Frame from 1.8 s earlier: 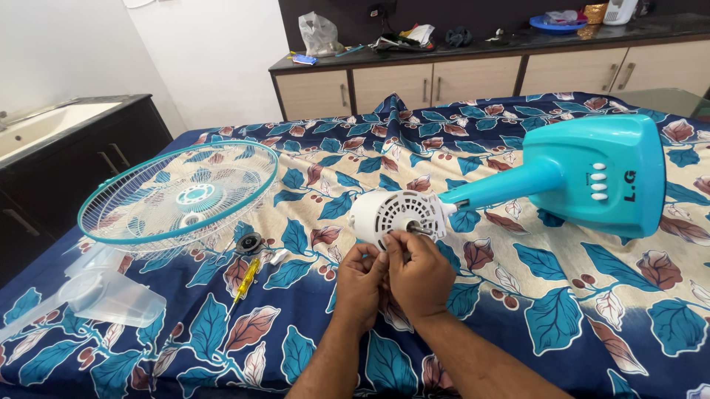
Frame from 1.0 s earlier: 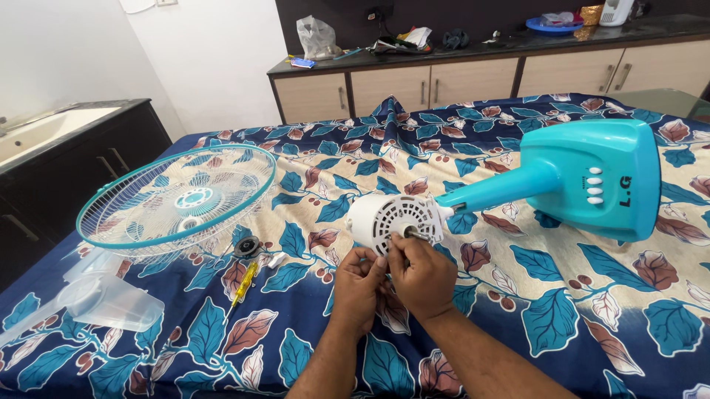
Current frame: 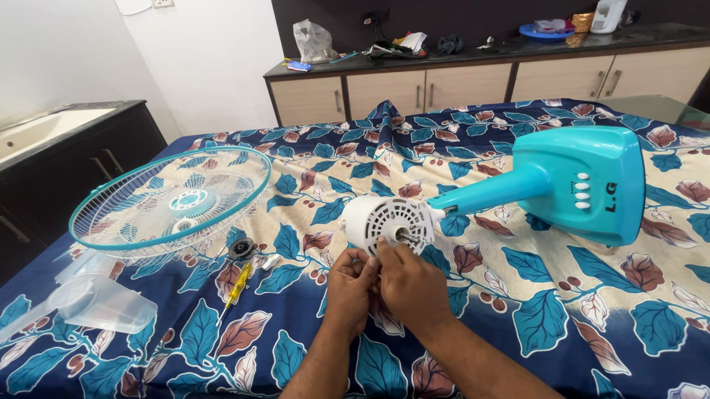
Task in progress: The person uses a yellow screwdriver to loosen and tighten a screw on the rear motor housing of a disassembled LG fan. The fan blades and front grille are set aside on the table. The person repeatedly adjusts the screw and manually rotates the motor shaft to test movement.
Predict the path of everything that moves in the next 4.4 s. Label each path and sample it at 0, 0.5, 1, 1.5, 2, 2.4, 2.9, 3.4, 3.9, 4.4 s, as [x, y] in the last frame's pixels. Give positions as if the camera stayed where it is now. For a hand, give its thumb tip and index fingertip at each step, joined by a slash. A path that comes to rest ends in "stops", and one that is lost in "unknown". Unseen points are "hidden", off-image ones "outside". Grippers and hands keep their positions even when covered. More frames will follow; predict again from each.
left hand: [375, 258]/[371, 260] [373, 256]/[369, 257] [369, 255]/[366, 258] [369, 262]/[354, 258] [377, 257]/[367, 252] [369, 251]/[361, 250] [370, 260]/[362, 259] [372, 259]/[365, 258] [373, 257]/[366, 257] [371, 255]/[345, 234]
right hand: [382, 262]/[379, 242] [386, 261]/[381, 241] [414, 258]/[434, 256] [397, 258]/[397, 252] stops

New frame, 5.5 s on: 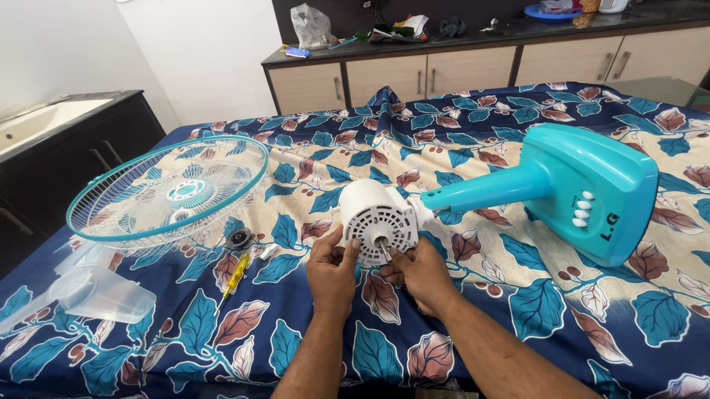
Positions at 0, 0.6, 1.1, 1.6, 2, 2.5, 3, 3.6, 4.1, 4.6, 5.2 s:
yellow screwdriver: [234, 279] [234, 279] [234, 279] [234, 279] [234, 279] [234, 279] [234, 279] [234, 279] [236, 274] [357, 299] [405, 314]
left hand: [358, 243]/[344, 227] [364, 243]/[343, 224] [363, 245]/[342, 225] [362, 243]/[341, 226] [361, 242]/[342, 229] [361, 245]/[343, 226] [361, 244]/[342, 227] [307, 259]/[294, 247] [235, 286]/[223, 286] [342, 301]/[340, 293] [361, 252]/[362, 251]

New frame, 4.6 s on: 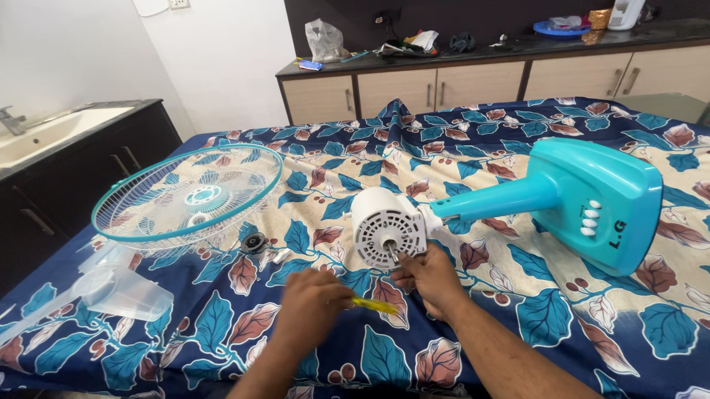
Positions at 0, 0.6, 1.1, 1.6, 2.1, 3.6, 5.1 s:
yellow screwdriver: [366, 304] [413, 321] [413, 321] [398, 312] [375, 297] [380, 291] [385, 290]
left hand: [351, 305]/[350, 298] [371, 258]/[371, 257] [370, 259]/[366, 264] [368, 259]/[365, 264] [366, 253]/[368, 262] stops
right hand: [400, 254]/[401, 252] [400, 254]/[402, 252] [396, 263]/[398, 264] [406, 326]/[414, 322] [379, 285]/[370, 296] [384, 284]/[373, 291] [382, 272]/[379, 288]

